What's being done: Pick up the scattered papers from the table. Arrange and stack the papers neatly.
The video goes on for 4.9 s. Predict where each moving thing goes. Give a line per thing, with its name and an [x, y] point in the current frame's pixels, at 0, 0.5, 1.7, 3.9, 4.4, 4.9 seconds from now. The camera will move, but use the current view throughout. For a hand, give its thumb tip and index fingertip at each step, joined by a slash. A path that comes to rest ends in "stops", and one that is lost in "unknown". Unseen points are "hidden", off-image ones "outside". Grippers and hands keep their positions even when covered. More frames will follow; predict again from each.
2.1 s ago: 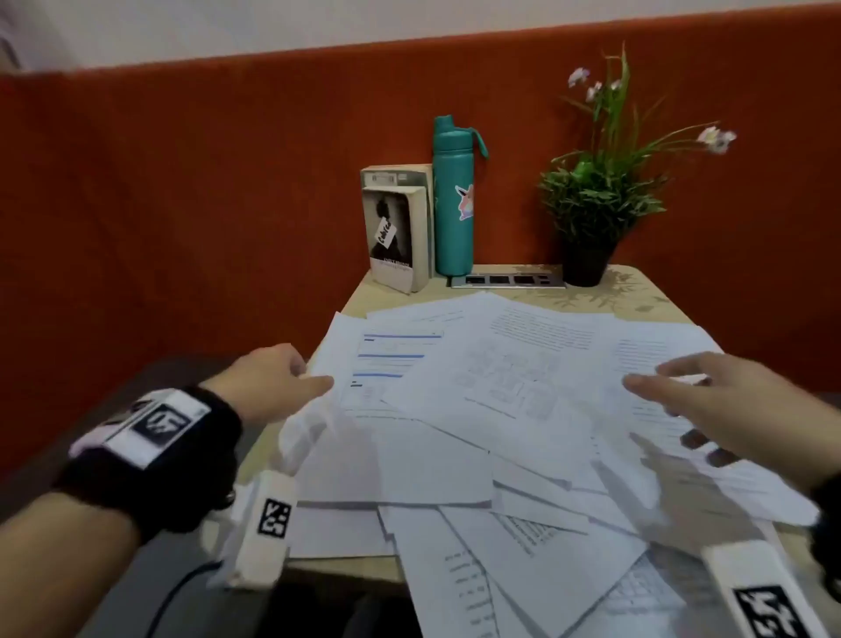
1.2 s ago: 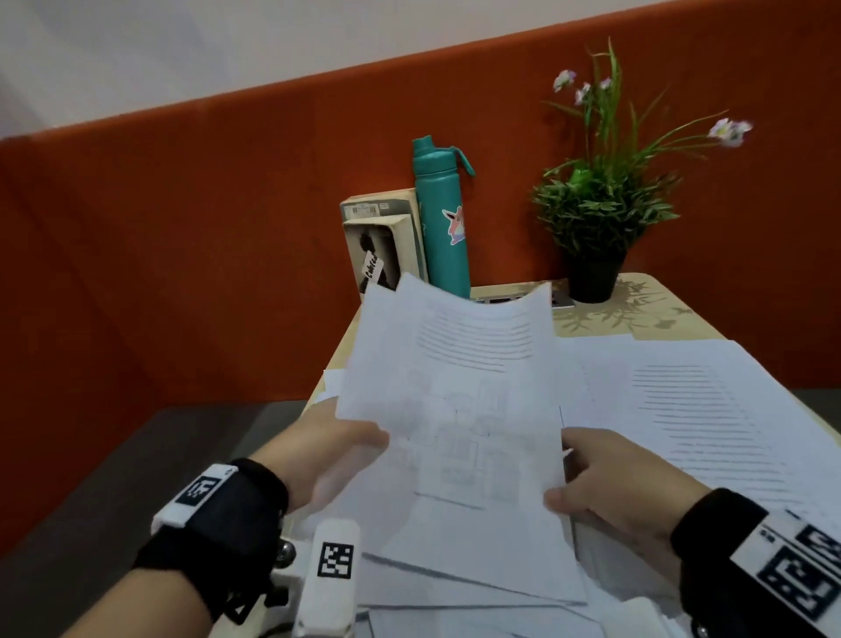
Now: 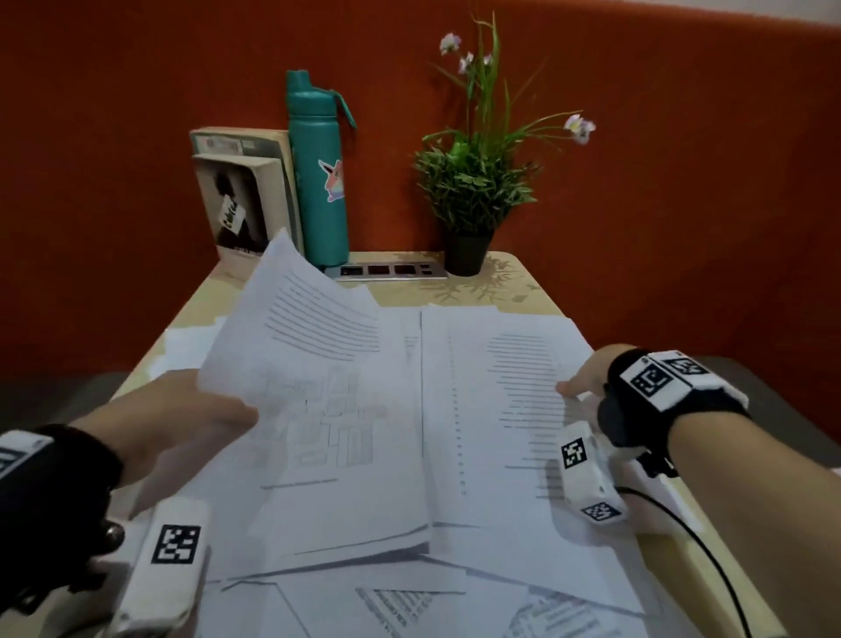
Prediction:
stack of white printed papers: [322, 421] [320, 416] [241, 365] hidden hidden hidden
sheets with table of contents: [506, 414] [502, 404] [384, 356] hidden hidden hidden
left hand: [265, 419]/[257, 406] [252, 427]/[261, 411] [227, 383]/[251, 377] unknown
right hand: [553, 387]/[593, 405] [544, 395]/[571, 400] [448, 347]/[439, 331] unknown

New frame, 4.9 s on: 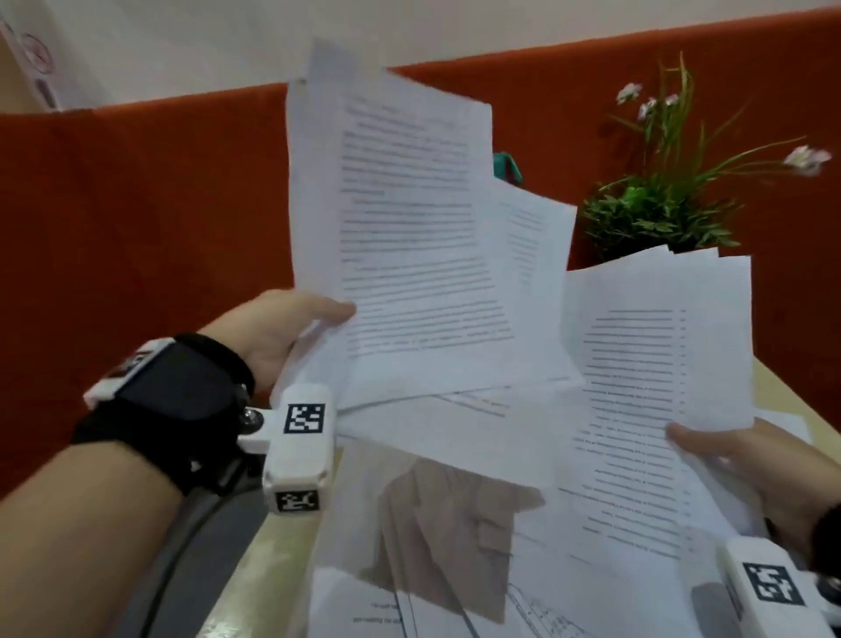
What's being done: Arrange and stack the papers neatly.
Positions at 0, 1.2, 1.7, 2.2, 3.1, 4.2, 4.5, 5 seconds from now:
stack of white printed papers: hidden [439, 448] [438, 453] [439, 455] [443, 452] [491, 397] [433, 436] [431, 438]
sheet with dark gray figure: hidden [680, 501] [665, 493] [711, 492] [665, 453] hidden hidden hidden

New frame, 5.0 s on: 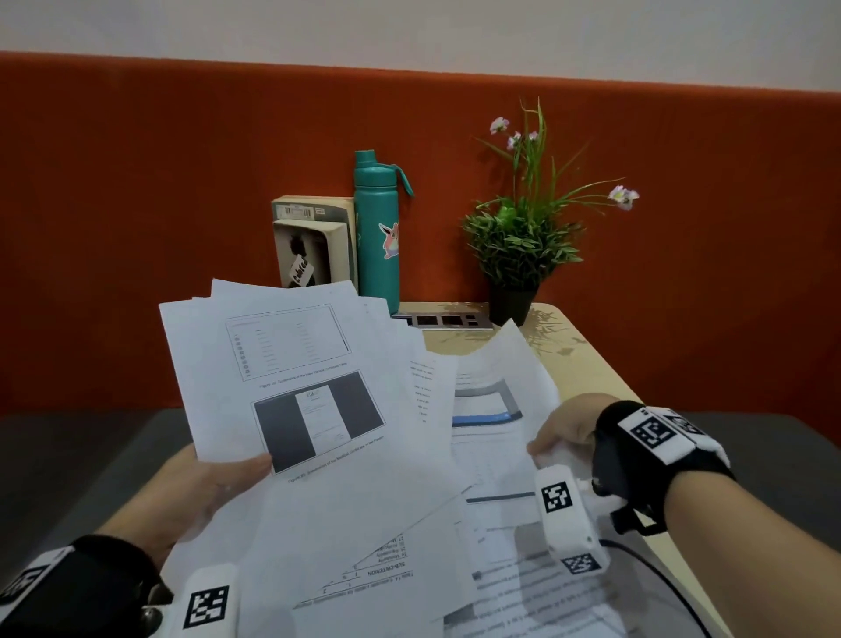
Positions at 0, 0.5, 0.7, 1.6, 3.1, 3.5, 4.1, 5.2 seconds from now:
stack of white printed papers: [322, 447] [321, 444] [318, 442] [408, 402] [519, 427] [529, 426] [532, 424] [540, 428]
sheet with blue screenshot: [499, 441] [531, 431] [567, 360] hidden hidden hidden hidden hidden
sheet with printed table: hidden hidden hidden hidden [355, 403] [370, 409] [377, 413] [368, 388]
left hand: [272, 468]/[279, 434] [277, 471]/[281, 430] [276, 465]/[281, 430] [332, 391]/[343, 369] [361, 445]/[310, 429] [370, 438]/[354, 447] [372, 438]/[366, 440] [306, 421]/[303, 408]
right hand: [530, 441]/[550, 439] [590, 470]/[603, 465] [636, 410]/[630, 394] [488, 393]/[484, 371] [579, 457]/[538, 429] [576, 451]/[542, 424] [571, 440]/[553, 414] [584, 440]/[561, 414]

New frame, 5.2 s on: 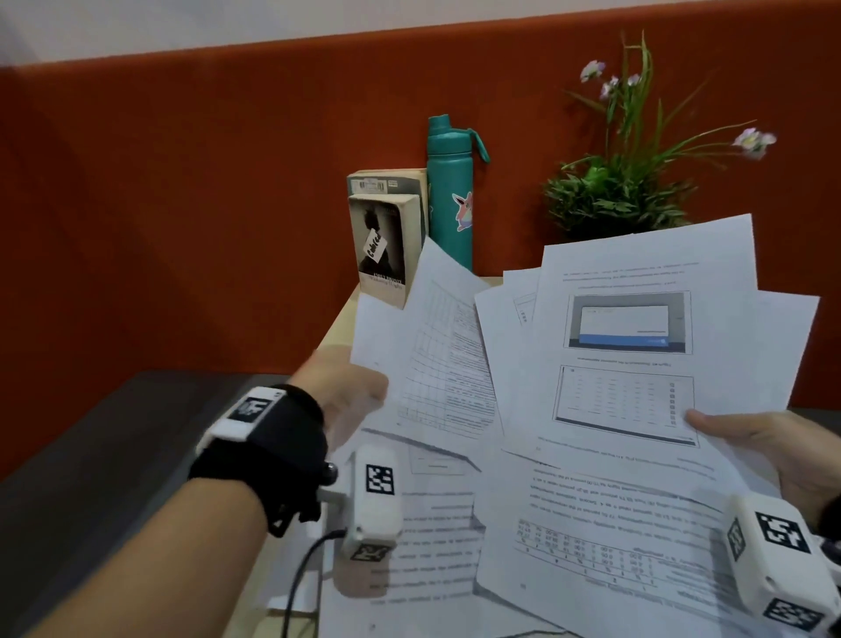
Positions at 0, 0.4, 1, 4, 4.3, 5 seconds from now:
stack of white printed papers: [631, 414] [633, 417] [680, 380] hidden hidden [492, 178]
sheet with printed table: [440, 362] [415, 340] [520, 329] hidden hidden hidden
left hand: [379, 390]/[377, 378] [356, 380]/[362, 361] [398, 367]/[411, 348] unknown
right hand: [690, 432]/[657, 400] [679, 421]/[658, 407] [652, 398]/[633, 384] unknown

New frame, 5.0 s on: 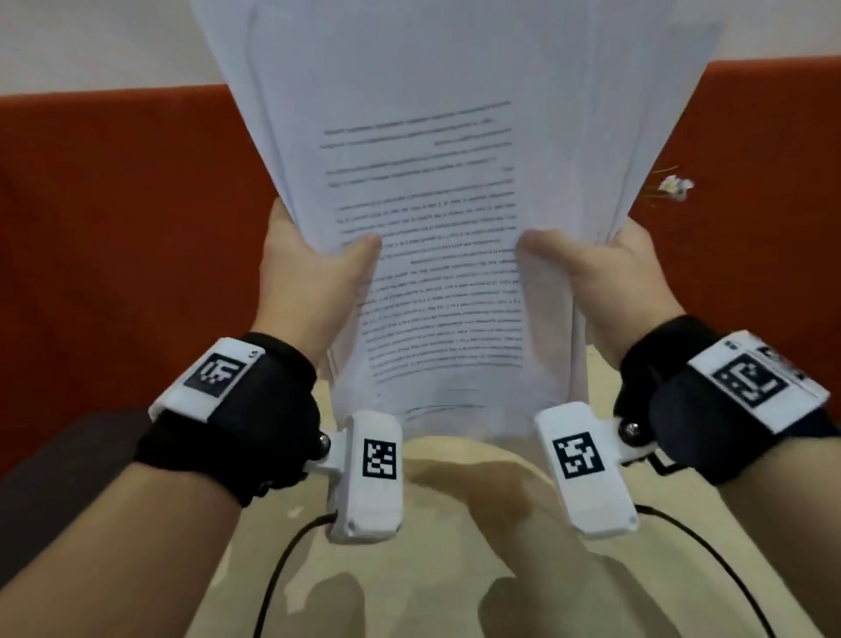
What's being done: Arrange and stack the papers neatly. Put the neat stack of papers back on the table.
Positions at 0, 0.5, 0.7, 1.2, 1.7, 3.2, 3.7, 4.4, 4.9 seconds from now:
stack of white printed papers: [447, 224] [458, 287] [456, 298] [451, 301] [441, 290] [454, 308] [441, 310] [465, 305] [474, 311]
left hand: [384, 238]/[346, 195] [376, 221]/[331, 180] [374, 223]/[341, 188] [375, 253]/[342, 214] [398, 298]/[385, 260] [379, 231]/[335, 210] [374, 251]/[378, 254] [399, 248]/[300, 191] [462, 198]/[414, 85]
right hand: [528, 240]/[532, 207] [607, 174]/[614, 175] [623, 148]/[620, 158] [611, 140]/[620, 157] [588, 62]/[605, 28] [529, 259]/[541, 242] [514, 340]/[533, 342] [533, 280]/[544, 248] [538, 292]/[526, 265]

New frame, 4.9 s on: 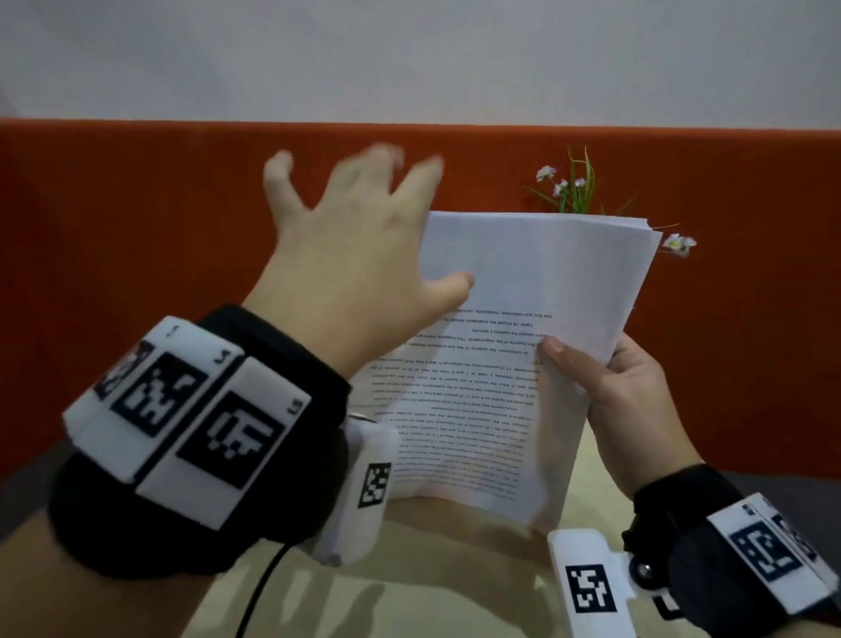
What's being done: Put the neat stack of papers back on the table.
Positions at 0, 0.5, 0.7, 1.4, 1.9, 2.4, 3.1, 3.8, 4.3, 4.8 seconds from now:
stack of white printed papers: [486, 362] [490, 322] [490, 314] [458, 414] [458, 420] [458, 339] [470, 377] [474, 380] [470, 376] [486, 403]
left hand: [485, 257]/[442, 148] [494, 222]/[474, 221] [391, 210]/[398, 197] [345, 363]/[329, 348] [344, 378]/[334, 355] [459, 211]/[448, 183] [369, 333]/[376, 311] [363, 333]/[377, 333] [364, 387]/[377, 346] [376, 436]/[392, 444]
right hand: [552, 348]/[539, 318] [568, 351]/[603, 325] [606, 349]/[618, 330] [583, 368]/[587, 360] [576, 376]/[569, 370] [527, 303]/[526, 279] [555, 346]/[560, 323] [572, 330]/[573, 311] [558, 367]/[552, 341] [590, 439]/[580, 439]

